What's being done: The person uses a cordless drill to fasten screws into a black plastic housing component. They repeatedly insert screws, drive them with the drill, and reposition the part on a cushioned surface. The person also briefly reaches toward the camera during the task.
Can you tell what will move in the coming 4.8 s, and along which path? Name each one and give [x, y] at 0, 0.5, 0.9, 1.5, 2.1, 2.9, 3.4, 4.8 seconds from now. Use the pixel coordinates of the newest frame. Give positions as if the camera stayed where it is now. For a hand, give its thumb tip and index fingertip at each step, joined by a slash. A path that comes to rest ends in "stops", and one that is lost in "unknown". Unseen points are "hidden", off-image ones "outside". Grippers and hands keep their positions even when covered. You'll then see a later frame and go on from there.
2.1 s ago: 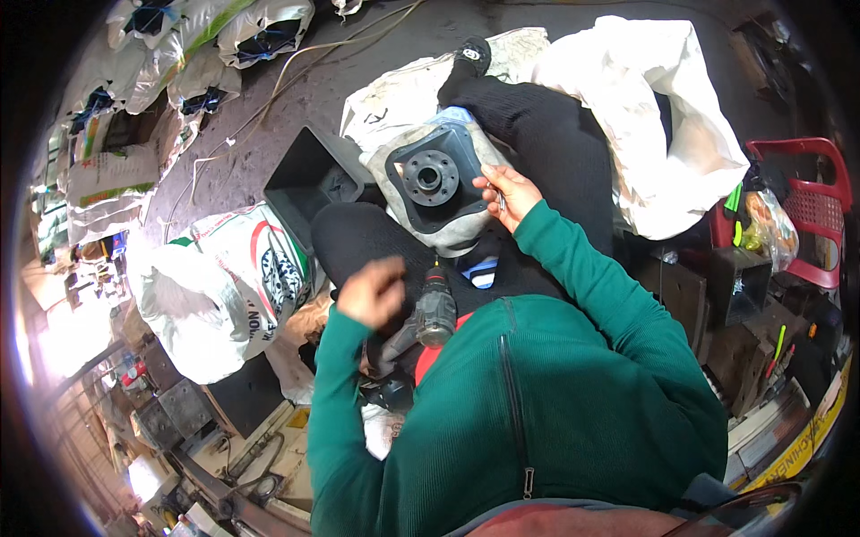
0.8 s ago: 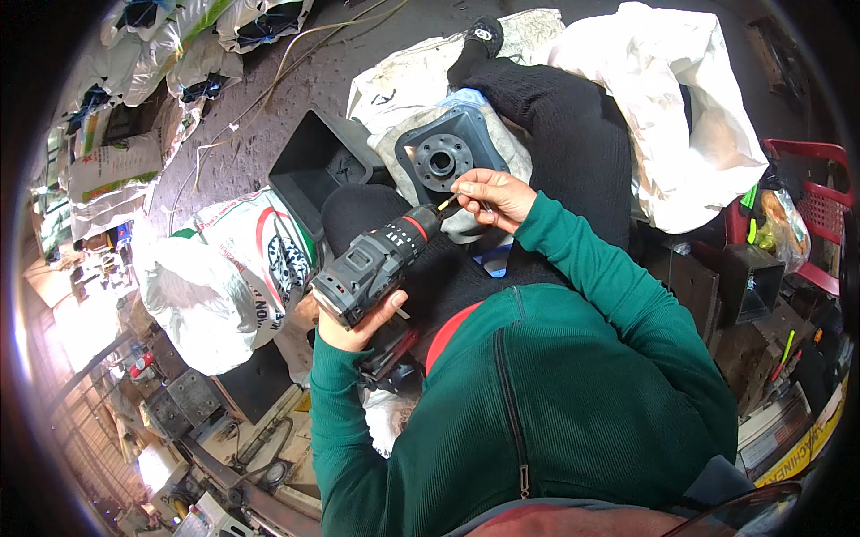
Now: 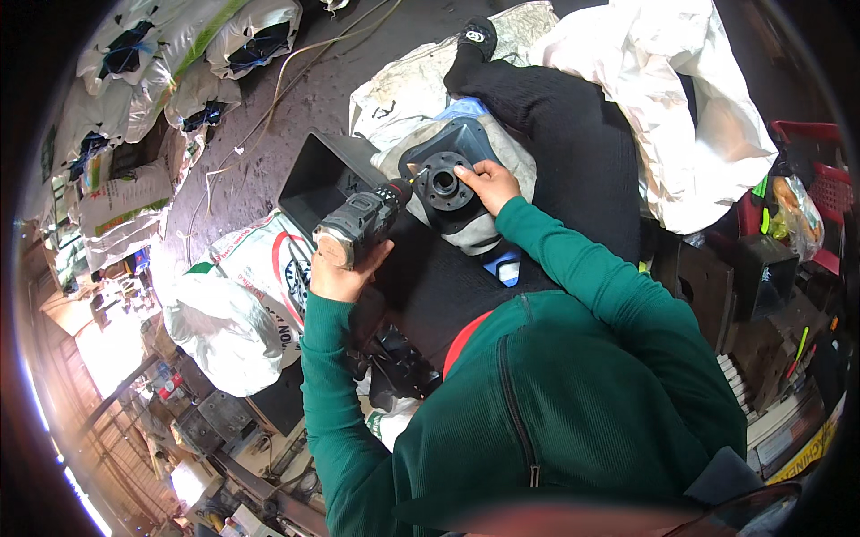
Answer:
grey cordless drill: [360, 222] [347, 218] [349, 203] [359, 195] [373, 193] [412, 297] [403, 297] [388, 238]
left hand: [390, 245]/[370, 226] [372, 242]/[357, 218] [376, 226]/[358, 215] [374, 232]/[362, 204] [392, 221]/[374, 204] [438, 316]/[423, 292] [424, 317]/[415, 294] [397, 263]/[389, 228]
right hand: [460, 172]/[473, 182] [435, 165]/[447, 174] [437, 161]/[449, 171] [447, 165]/[461, 167] [450, 164]/[465, 164] [480, 199]/[464, 170] [469, 203]/[450, 178] [453, 165]/[466, 188]

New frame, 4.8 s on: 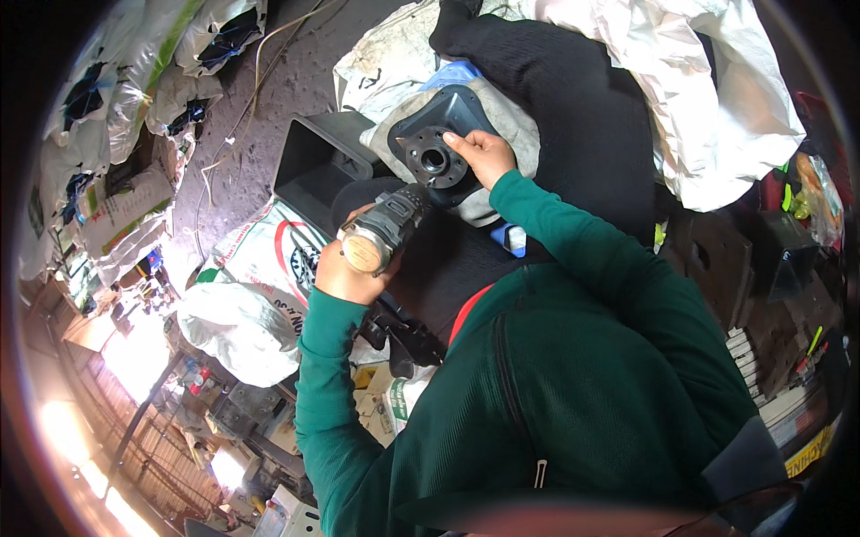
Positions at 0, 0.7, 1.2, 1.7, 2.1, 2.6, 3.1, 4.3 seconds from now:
grey cordless drill: [382, 231] [380, 225] [418, 268] [418, 270] [426, 277] [408, 260] [395, 218] [383, 240]
small bunch of silver screws: hidden hidden [494, 169] [485, 178] [479, 183] [489, 180] hidden hidden
left hand: [394, 256]/[382, 220] [403, 250]/[387, 224] [442, 293]/[421, 254] [445, 295]/[426, 257] [441, 291]/[433, 257] [429, 281]/[421, 248] [413, 252]/[401, 209] [411, 270]/[398, 237]
right hand: [446, 137]/[464, 159] [445, 141]/[470, 158] [495, 165]/[476, 138] [487, 167]/[470, 148] [480, 168]/[469, 156] [484, 162]/[469, 158] [456, 143]/[457, 156] [470, 151]/[468, 135]

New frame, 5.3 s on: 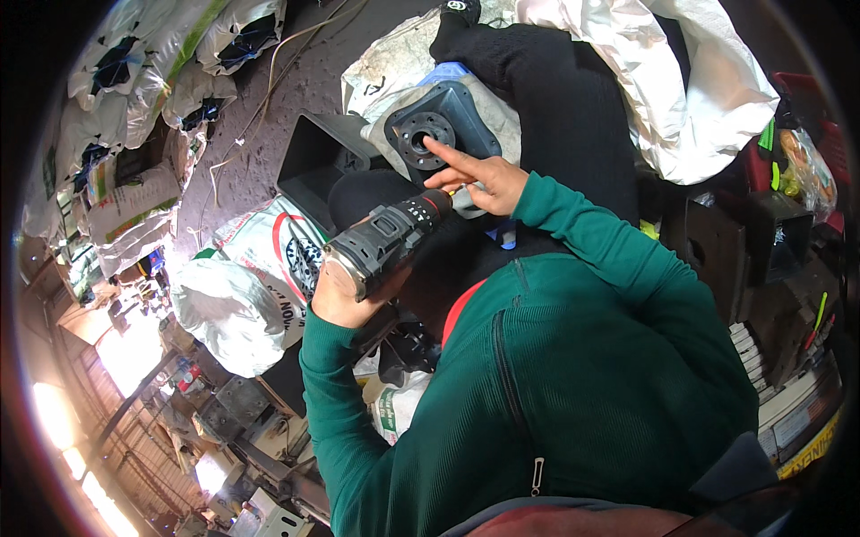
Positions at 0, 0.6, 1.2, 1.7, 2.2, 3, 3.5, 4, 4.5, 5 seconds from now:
grey cordless drill: [382, 244] [348, 178] [364, 160] [376, 161] [377, 228] [447, 287] stops
black plastic housing with round flange: [437, 136] [431, 136] [434, 125] [433, 129] [434, 136] [362, 367] [339, 355] hidden hidden hidden
black square plastic housing: hidden hidden hidden hidden hidden hidden hidden [274, 281] [261, 322] [326, 169]
left hand: [401, 273]/[391, 233] [360, 205]/[357, 173] [369, 183]/[367, 145] [383, 174]/[376, 135] [402, 253]/[389, 212] [358, 373]/[345, 372] [306, 356]/[304, 353] [253, 307]/[245, 307] [243, 353]/[233, 361] [296, 178]/[280, 153]
right hand: [478, 192]/[428, 139] [451, 129]/[452, 112] [439, 141]/[437, 125] [435, 145]/[433, 129] [445, 129]/[444, 113] [248, 408]/[239, 389] [367, 390]/[350, 374] [379, 349]/[367, 336] [353, 394]/[334, 378] [654, 56]/[656, 47]

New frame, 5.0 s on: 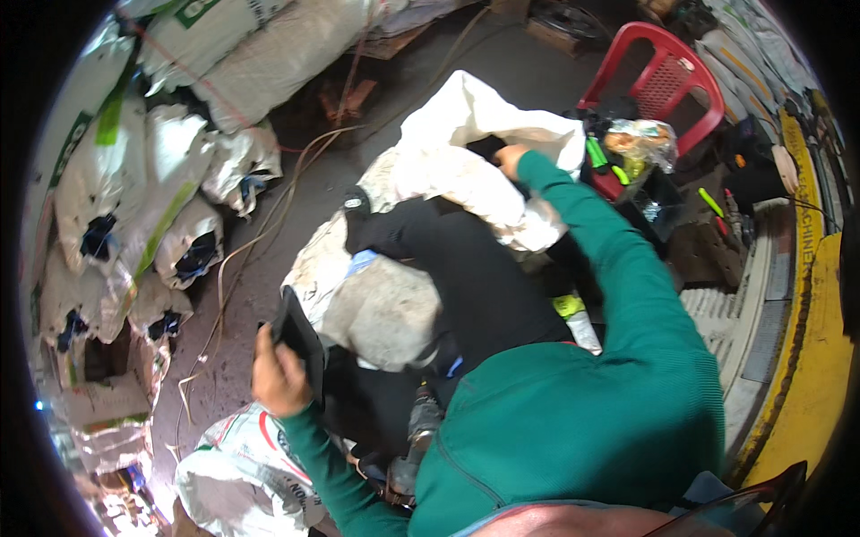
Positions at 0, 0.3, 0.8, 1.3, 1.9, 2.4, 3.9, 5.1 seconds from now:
black square plastic housing: [298, 346] [381, 312] [388, 319] stops
round black flange adapter: hidden hidden [499, 144] [381, 298] [372, 326] stops
left hand: [278, 355]/[263, 333] [413, 305]/[413, 283] [330, 414]/[312, 388] outside [316, 410]/[297, 390] [348, 378]/[337, 363] [362, 371]/[350, 361] [343, 377]/[336, 364]
right hand: [494, 171]/[494, 162] [481, 179]/[481, 169] [506, 158]/[505, 157] [386, 267]/[369, 265] [366, 313]/[355, 307] [473, 93]/[477, 93] [620, 165]/[620, 162] [638, 200]/[635, 196]

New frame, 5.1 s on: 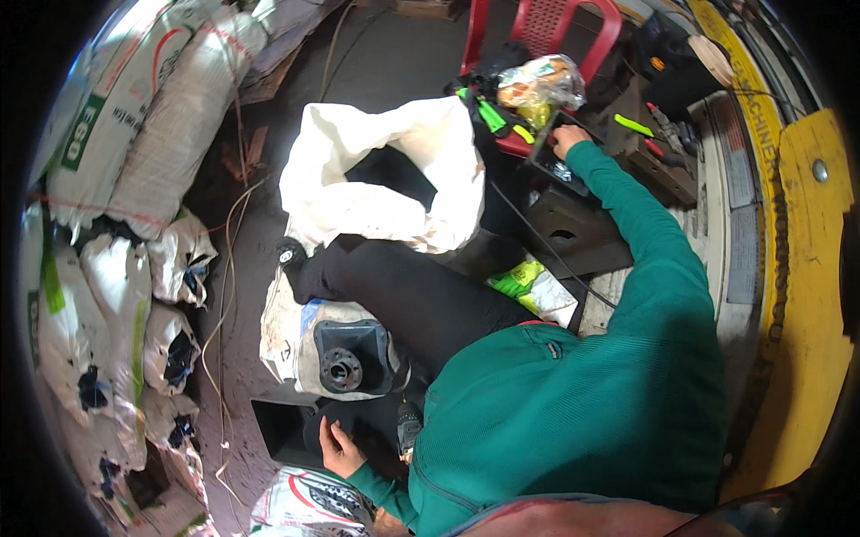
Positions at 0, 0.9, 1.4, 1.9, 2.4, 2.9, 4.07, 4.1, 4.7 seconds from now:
grey cordless drill: [408, 430] [408, 430] [408, 430] [408, 430] [408, 430] [413, 447] [354, 485] [355, 485] [351, 474]
handful of silver screws: hidden [560, 132] [579, 127] [577, 137] [469, 241] [340, 367] [359, 387] stops
left hand: [333, 428]/[323, 419] [333, 413]/[323, 404] [337, 408]/[328, 400] [341, 405]/[332, 396] [375, 435]/[357, 423] [432, 439]/[399, 427] [388, 473]/[346, 466] stops
right hand: [558, 144]/[554, 141] [562, 122]/[559, 121] [582, 121]/[578, 118] [583, 121]/[578, 116] [365, 131]/[349, 134] [330, 360]/[330, 360] [333, 390]/[333, 395] [333, 392]/[334, 396] [335, 384]/[335, 388]

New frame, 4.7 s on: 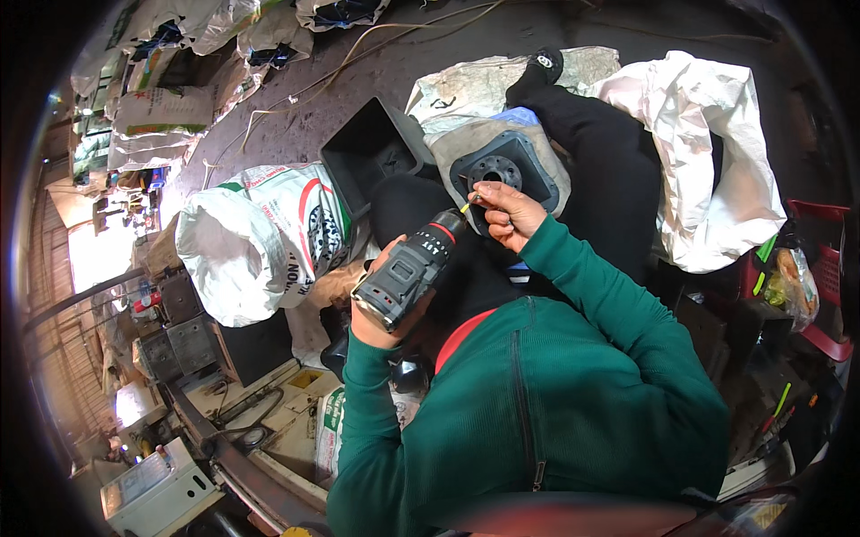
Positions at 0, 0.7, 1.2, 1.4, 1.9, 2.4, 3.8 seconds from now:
grey cordless drill: [408, 271] [394, 241] [412, 214] [415, 220] [414, 202] [420, 188] [441, 176]
left hand: [424, 291]/[409, 245] [413, 272]/[394, 236] [425, 247]/[409, 215] [428, 253]/[412, 223] [424, 234]/[409, 206] [424, 221]/[416, 193] [448, 206]/[441, 180]
right hand: [484, 188]/[478, 189] [531, 179]/[523, 179] [506, 169]/[511, 181] [504, 170]/[508, 181] [500, 175]/[506, 189] [500, 177]/[506, 195] [509, 194]/[520, 199]

